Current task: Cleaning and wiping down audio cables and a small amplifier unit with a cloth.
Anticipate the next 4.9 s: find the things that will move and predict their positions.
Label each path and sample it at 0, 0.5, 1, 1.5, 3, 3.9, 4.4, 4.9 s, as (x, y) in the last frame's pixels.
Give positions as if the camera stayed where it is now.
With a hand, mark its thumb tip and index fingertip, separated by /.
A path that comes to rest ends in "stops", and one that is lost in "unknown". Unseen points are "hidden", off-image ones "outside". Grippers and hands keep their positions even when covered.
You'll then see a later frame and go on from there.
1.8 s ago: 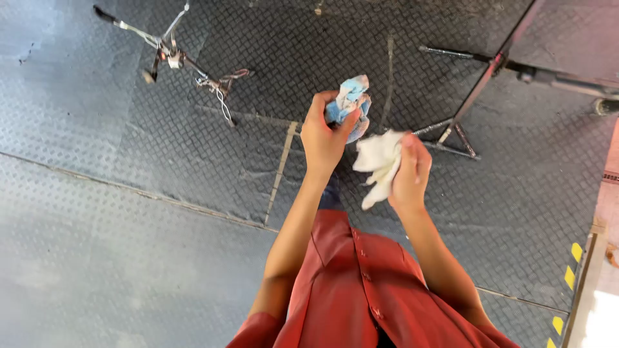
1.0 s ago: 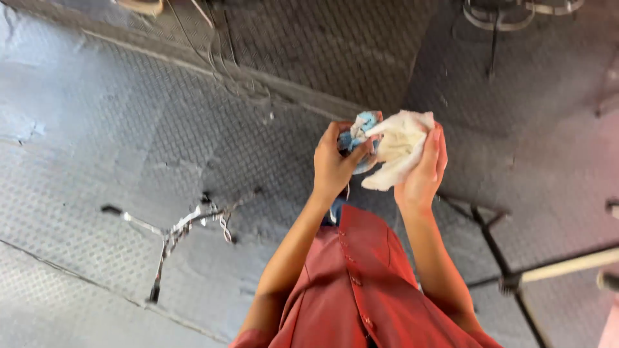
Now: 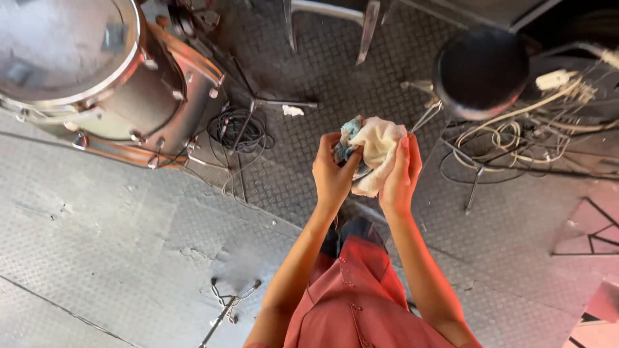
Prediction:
blue and white patterned rag: (349, 143) (352, 76) (362, 26) (287, 61) stops
white cloth: (378, 151) outside outside outside outside outside outside outside
left hand: (362, 147)/(345, 137) (366, 2)/outside outside outside outside outside outside outside
right hand: (406, 137)/(386, 144) outside outside outside outside outside outside outside

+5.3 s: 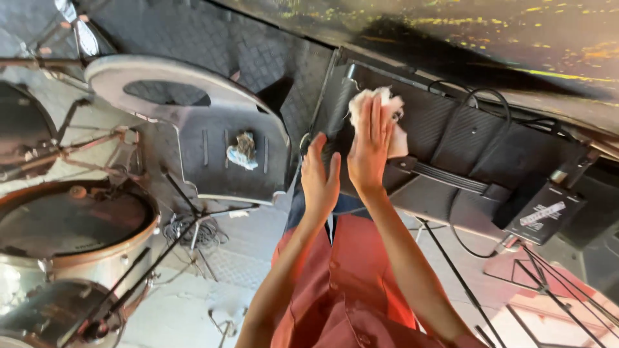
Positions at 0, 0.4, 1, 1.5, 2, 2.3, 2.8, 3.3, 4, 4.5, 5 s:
white cloth: (379, 118) (372, 122) (364, 146) (382, 125) (353, 159) (350, 136) (462, 135) (428, 96) (409, 85) (392, 98) (423, 111)
left hand: (337, 156)/(324, 136) (330, 155)/(325, 135) (365, 199)/(386, 168) (335, 168)/(332, 141) (331, 159)/(332, 134) (320, 171)/(361, 143) (382, 188)/(393, 170) (379, 160)/(380, 135) (361, 148)/(350, 114) (368, 152)/(348, 116) (375, 149)/(370, 115)
right hand: (358, 131)/(365, 101) (354, 135)/(356, 103) (401, 158)/(376, 146) (347, 138)/(357, 113) (331, 169)/(323, 153) (375, 161)/(357, 135) (470, 144)/(477, 129) (400, 112)/(410, 84) (385, 101)/(391, 67) (378, 129)/(379, 90) (420, 111)/(428, 88)

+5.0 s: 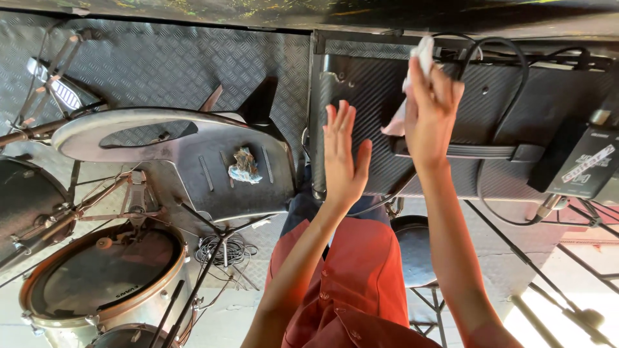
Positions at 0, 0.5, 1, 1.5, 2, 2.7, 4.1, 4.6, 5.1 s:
white cloth: (413, 85) (373, 68) (359, 93) (333, 96) (392, 127) (458, 161) (600, 220) (559, 244) (587, 283)
small black DI box: (583, 162) (583, 162) (583, 162) (583, 162) (583, 162) (583, 162) (546, 165) (526, 173) (480, 239)
black audio cable with silver XLR plug: (606, 104) (606, 104) (606, 104) (606, 104) (606, 104) (606, 104) (601, 100) (583, 110) (598, 145)
left hand: (369, 141)/(353, 107) (377, 137)/(354, 102) (360, 137)/(326, 104) (346, 142)/(316, 115) (319, 148)/(312, 128) (441, 186)/(453, 184) (542, 172)/(513, 158) (508, 197)/(509, 176) (446, 242)/(482, 213)
right hand: (409, 85)/(411, 58) (372, 77)/(368, 58) (362, 101)/(354, 90) (320, 119)/(318, 106) (321, 169)/(315, 164) (440, 170)/(446, 165) (601, 224)/(608, 228) (560, 247)/(568, 243) (593, 295)/(604, 284)

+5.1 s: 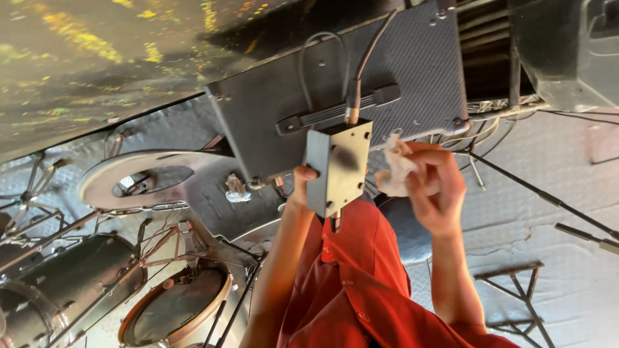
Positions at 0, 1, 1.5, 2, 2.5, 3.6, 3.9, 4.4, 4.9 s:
white cloth: (397, 166) (193, 226) (214, 197) (191, 260) (181, 210) (168, 235) (375, 96) (239, 235) (269, 236)
small black DI box: (340, 166) (247, 157) (246, 195) (238, 185) (218, 213) (235, 212) (182, 249) (170, 240) (218, 228)
black audio cable with silver XLR plug: (366, 58) (216, 82) (230, 90) (204, 91) (191, 110) (261, 177) (264, 165) (189, 196) (240, 231)
short black jack cable: hidden hidden (292, 238) (286, 246) (279, 254) hidden hidden hidden hidden
left hand: (312, 176)/(347, 147) (263, 186)/(266, 167) (222, 196)/(257, 172) (208, 198)/(221, 216) (195, 212)/(223, 191) (232, 235)/(246, 167) (169, 293)/(215, 209) (135, 254)/(211, 190) (187, 220)/(221, 181)
right hand: (408, 174)/(407, 162) (199, 240)/(185, 241) (214, 211)/(222, 197) (190, 263)/(184, 258) (186, 211)/(174, 215) (152, 240)/(165, 194) (401, 71)/(362, 55) (237, 219)/(236, 217) (256, 215)/(244, 206)

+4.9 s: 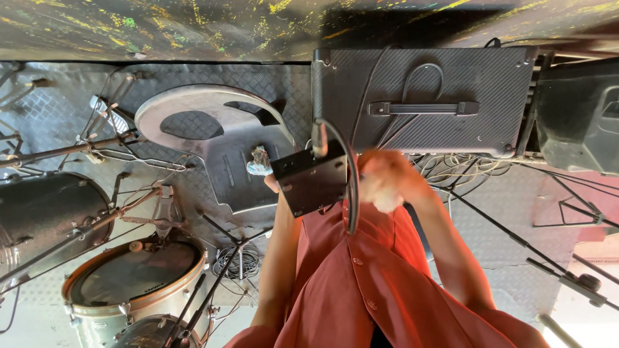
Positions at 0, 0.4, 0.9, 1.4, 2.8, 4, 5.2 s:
white cloth: (383, 193) (353, 149) (348, 179) (361, 187) (400, 133) (393, 119) (404, 160)
small black DI box: (311, 180) (306, 192) (293, 176) (321, 198) (376, 118) (368, 116) (383, 123)
black audio cable with silver XLR plug: (352, 184) (363, 199) (294, 196) (399, 207) (358, 96) (311, 106) (297, 99)
left hand: (280, 165)/(323, 138) (271, 184)/(308, 149) (286, 191)/(323, 150) (303, 210)/(334, 157) (404, 134)/(402, 144) (379, 117)/(363, 105) (401, 143)/(369, 100)
right hand: (376, 172)/(363, 162) (341, 131)/(339, 132) (325, 181)/(342, 166) (348, 150)/(347, 157) (387, 132)/(402, 112) (379, 130)/(382, 106) (394, 149)/(396, 154)

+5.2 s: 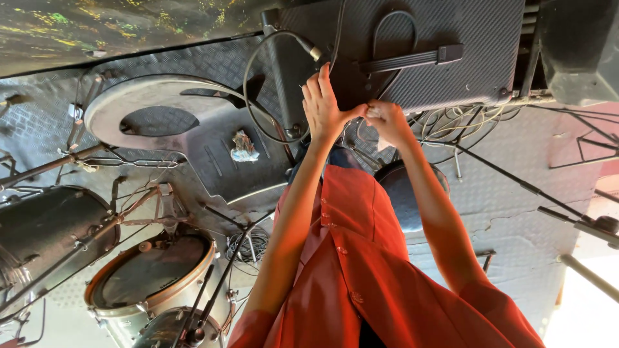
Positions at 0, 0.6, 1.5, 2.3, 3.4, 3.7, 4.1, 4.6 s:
white cloth: (379, 126) (386, 100) (354, 49) (348, 28) (362, 25) (388, 114) (427, 125) (375, 160)
small black DI box: (346, 89) (340, 84) (340, 90) (335, 79) (331, 80) stops
black audio cable with silver XLR plug: (248, 77) (245, 76) (235, 63) (229, 58) (241, 9) (367, 104) (387, 100) (267, 183)
left hand: (370, 108)/(328, 65) (337, 86)/(324, 81) (328, 55)/(316, 59) (355, 63)/(315, 40) (366, 35)/(350, 51) (381, 79)/outside (396, 112)/(378, 108) (245, 205)/(230, 179)
right hand: (367, 116)/(369, 121) (357, 88)/(378, 75) (331, 63)/(336, 39) (326, 58)/(339, 35) (336, 60)/(335, 16) (369, 127)/(365, 97) (406, 115)/(432, 86) (344, 171)/(351, 121)

